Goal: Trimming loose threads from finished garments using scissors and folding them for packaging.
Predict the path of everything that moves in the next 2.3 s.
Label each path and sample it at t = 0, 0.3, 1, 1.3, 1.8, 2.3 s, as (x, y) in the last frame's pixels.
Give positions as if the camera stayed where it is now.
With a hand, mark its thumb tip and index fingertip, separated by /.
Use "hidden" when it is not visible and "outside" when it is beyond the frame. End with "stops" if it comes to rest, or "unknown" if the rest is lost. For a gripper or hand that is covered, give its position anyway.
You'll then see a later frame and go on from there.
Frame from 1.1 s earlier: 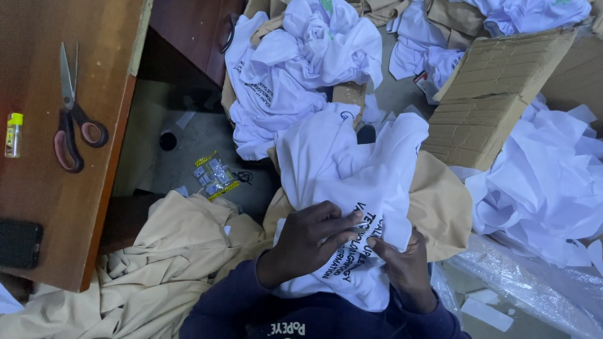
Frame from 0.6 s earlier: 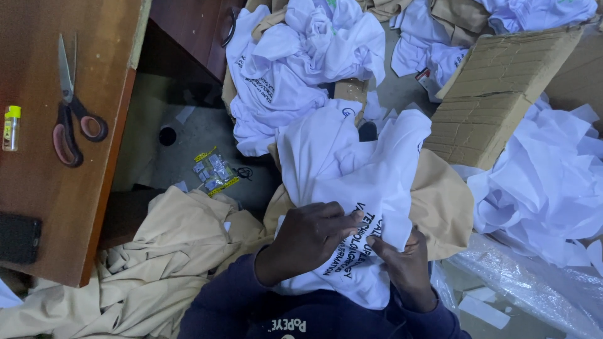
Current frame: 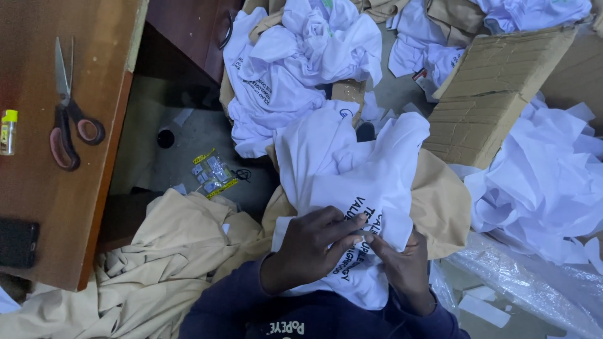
white printed shirt with embroidered crest: (347, 200) (347, 200) (346, 200) (344, 197) (336, 212) (337, 210)
left hand: (356, 239)/(365, 220) (356, 239)/(366, 219) (353, 234)/(366, 217) (353, 243)/(350, 200) (338, 213)/(328, 212) (325, 239)/(314, 229)
right hand: (372, 241)/(376, 235) (371, 241)/(375, 232) (370, 240)/(375, 238) (341, 262)/(337, 251) (382, 256)/(373, 246) (385, 204)/(383, 189)

